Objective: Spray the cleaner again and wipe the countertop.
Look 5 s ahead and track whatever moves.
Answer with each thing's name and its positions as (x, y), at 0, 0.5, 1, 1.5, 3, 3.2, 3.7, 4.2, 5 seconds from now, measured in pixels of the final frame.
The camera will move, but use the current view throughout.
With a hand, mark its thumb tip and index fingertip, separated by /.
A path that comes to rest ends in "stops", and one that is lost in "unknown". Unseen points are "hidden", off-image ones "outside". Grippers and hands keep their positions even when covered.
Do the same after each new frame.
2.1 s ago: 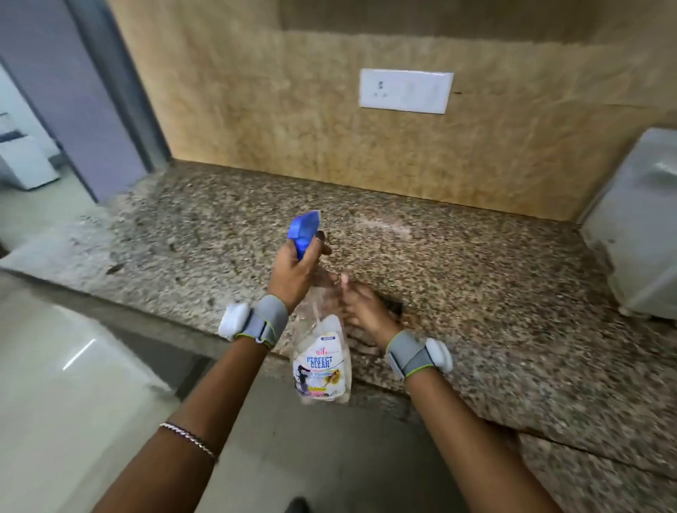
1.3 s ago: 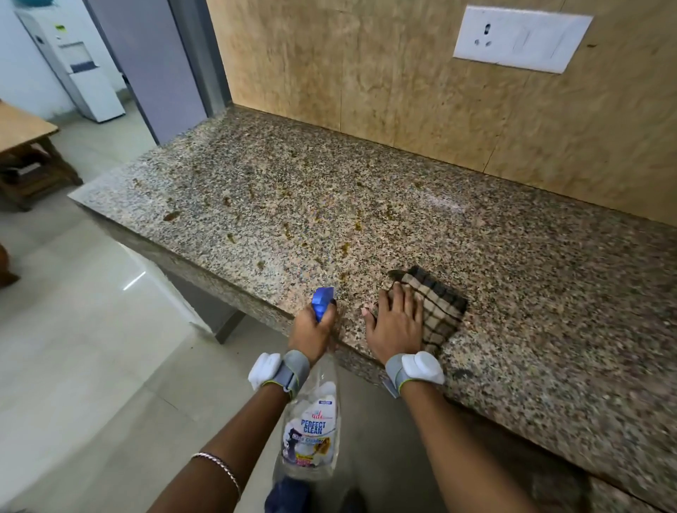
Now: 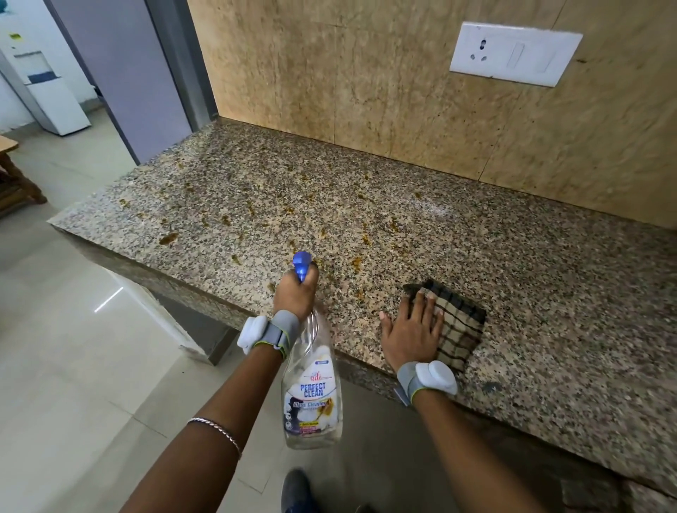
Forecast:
clear spray bottle with blue nozzle: (310, 360) (319, 315) (318, 302) (342, 286) (367, 230) (368, 227) (480, 204) (545, 225) (543, 228)
checkered cloth: (451, 323) (451, 323) (451, 323) (451, 323) (451, 323) (451, 323) (451, 323) (451, 323) (330, 282)
left hand: (316, 262)/(312, 283) (334, 227)/(331, 248) (340, 220)/(339, 238) (358, 208)/(355, 226) (379, 151)/(374, 171) (379, 144)/(374, 166) (508, 141)/(493, 148) (495, 260)/(489, 260) (343, 301)/(349, 275)
right hand: (384, 313)/(408, 297) (393, 297)/(414, 288) (394, 268)/(414, 265) (401, 273)/(419, 267) (400, 273)/(423, 266) (402, 260)/(422, 262) (460, 243)/(477, 230) (514, 260)/(541, 253) (403, 272)/(415, 277)

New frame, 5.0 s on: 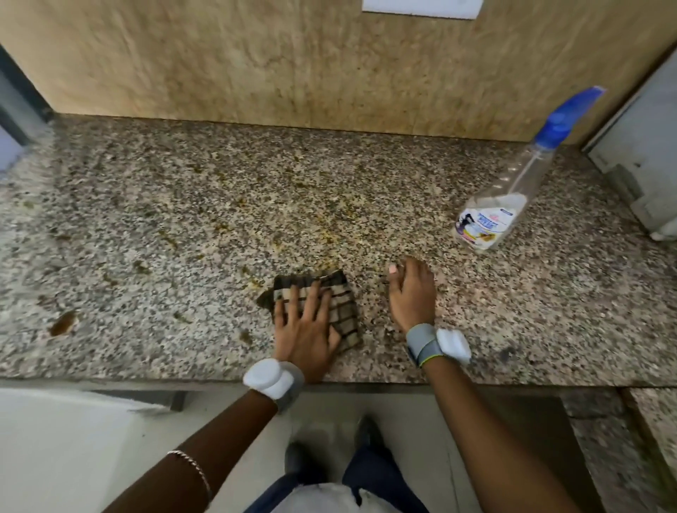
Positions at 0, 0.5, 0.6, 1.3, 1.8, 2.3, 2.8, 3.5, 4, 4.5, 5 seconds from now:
checkered cloth: (314, 307) (309, 270) (309, 262) (358, 238) (352, 210) (294, 226) (294, 214) (330, 197) (364, 174) (330, 188) (338, 148)
left hand: (338, 324)/(327, 287) (338, 295)/(326, 257) (339, 293)/(326, 256) (378, 262)/(371, 235) (371, 229)/(362, 208) (316, 238)/(305, 216) (315, 231)/(307, 209) (345, 215)/(344, 195) (372, 196)/(376, 178) (342, 205)/(342, 187) (358, 165)/(356, 148)
right hand: (388, 268)/(397, 266) (366, 284)/(384, 264) (367, 285)/(384, 264) (402, 248)/(411, 237) (401, 251)/(410, 240) (358, 231)/(366, 214) (365, 229)/(377, 212) (364, 226)/(377, 215) (364, 225)/(389, 214) (364, 219)/(390, 212) (356, 210)/(378, 202)

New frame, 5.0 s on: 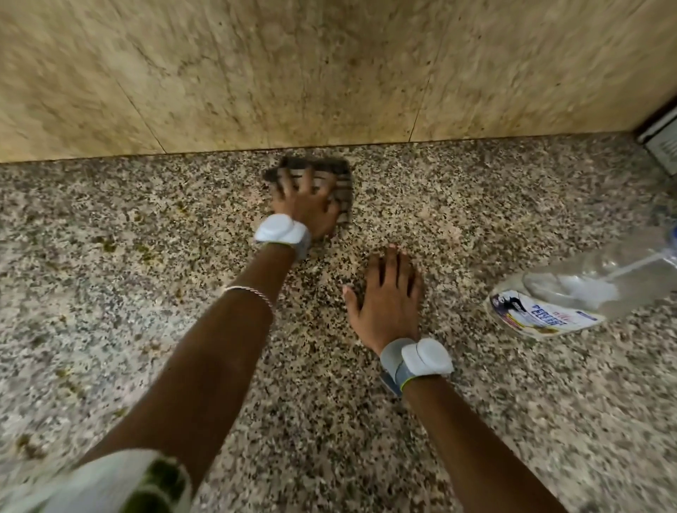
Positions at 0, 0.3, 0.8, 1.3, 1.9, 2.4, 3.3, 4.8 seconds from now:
clear spray bottle with blue nozzle: (603, 279) (603, 279) (603, 279) (603, 279) (600, 268) (547, 300) outside outside
checkered cloth: (312, 187) (261, 180) (270, 300) (353, 337) (347, 355) stops
left hand: (342, 204)/(337, 176) (286, 188)/(275, 162) (295, 311)/(290, 272) (377, 344)/(379, 309) (550, 276)/(555, 235) (620, 291)/(538, 198) outside outside
right hand: (348, 285)/(376, 260) (348, 286)/(376, 257) (353, 287)/(375, 258) (426, 327)/(435, 299) (538, 292)/(591, 269) (461, 324)/(488, 283) outside/(277, 487) outside/(264, 490)

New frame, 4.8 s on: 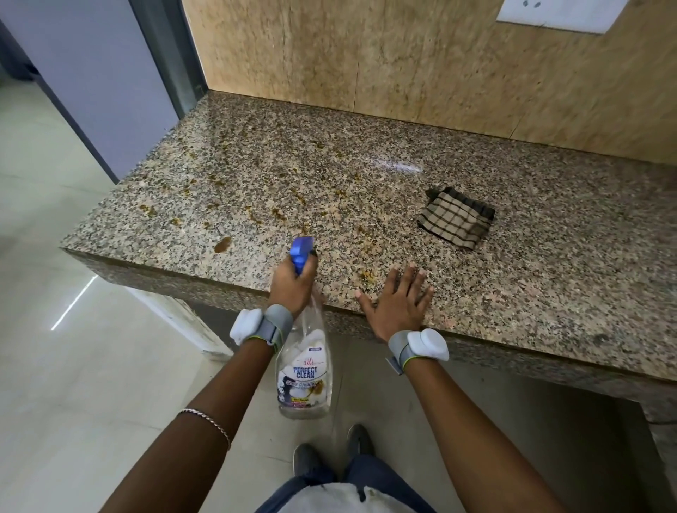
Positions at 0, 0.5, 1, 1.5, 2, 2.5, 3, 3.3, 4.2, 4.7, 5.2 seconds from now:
clear spray bottle with blue nozzle: (305, 336) (305, 325) (310, 287) (321, 242) (351, 204) (483, 124) (590, 168) (587, 178) (565, 189) stops
checkered cloth: (456, 217) (456, 217) (456, 217) (456, 217) (456, 217) (456, 217) (470, 218) (460, 219) (327, 250) (330, 235) (351, 221)
left hand: (317, 257)/(318, 273) (319, 240)/(316, 259) (311, 201)/(312, 221) (309, 160)/(314, 182) (354, 118)/(352, 143) (523, 44)/(506, 59) (481, 205)/(477, 191) (468, 233)/(459, 210) (340, 257)/(329, 236) (345, 242)/(337, 218) (365, 235)/(356, 213)
right hand: (360, 290)/(398, 266) (361, 286)/(398, 266) (381, 252)/(397, 241) (387, 224)/(401, 216) (386, 201)/(396, 197) (456, 164)/(465, 148) (551, 191)/(576, 189) (537, 229)/(560, 233) (389, 241)/(403, 232) (378, 246)/(393, 235) (397, 211)/(406, 201)

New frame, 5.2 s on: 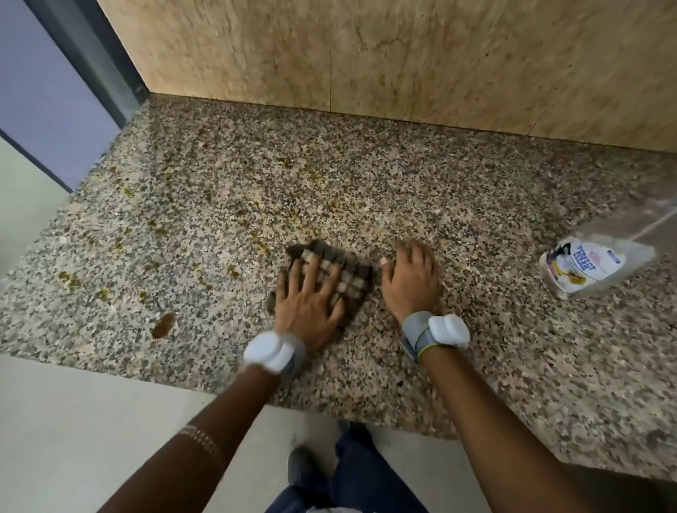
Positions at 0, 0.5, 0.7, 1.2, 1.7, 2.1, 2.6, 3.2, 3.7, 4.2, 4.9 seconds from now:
checkered cloth: (326, 280) (329, 257) (330, 205) (345, 169) (329, 166) (336, 166) (360, 157) (329, 117) (345, 126) (341, 117) (369, 137)
left hand: (344, 302)/(334, 264) (344, 274)/(327, 240) (345, 218)/(330, 193) (354, 188)/(346, 163) (343, 186)/(330, 163) (348, 188)/(338, 163) (362, 171)/(354, 149) (336, 131)/(323, 112) (354, 140)/(343, 119) (361, 132)/(343, 113) (381, 163)/(375, 139)
right hand: (385, 258)/(398, 240) (378, 245)/(391, 223) (378, 246)/(391, 227) (396, 225)/(415, 208) (397, 226)/(416, 211) (392, 212)/(409, 197) stops

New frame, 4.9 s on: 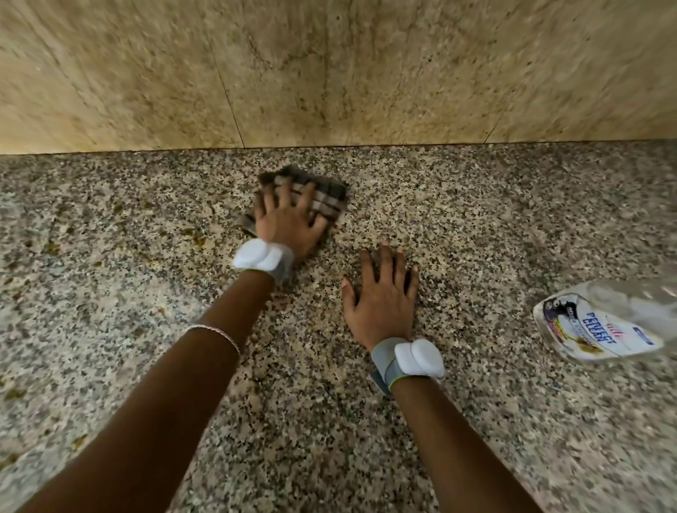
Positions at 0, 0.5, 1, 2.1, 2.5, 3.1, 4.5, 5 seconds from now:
clear spray bottle with blue nozzle: (635, 312) (635, 312) (635, 312) (635, 312) (666, 291) (546, 422) outside outside
checkered cloth: (299, 201) (312, 308) (352, 326) (389, 448) stops
left hand: (323, 212)/(309, 179) (344, 346)/(339, 297) (377, 345)/(373, 295) outside outside outside/(575, 299) outside outside
right hand: (347, 280)/(366, 254) (377, 274)/(385, 249) (430, 350)/(438, 318) outside (646, 320)/(663, 295) (490, 436)/(488, 391) outside/(171, 503) outside/(171, 504)

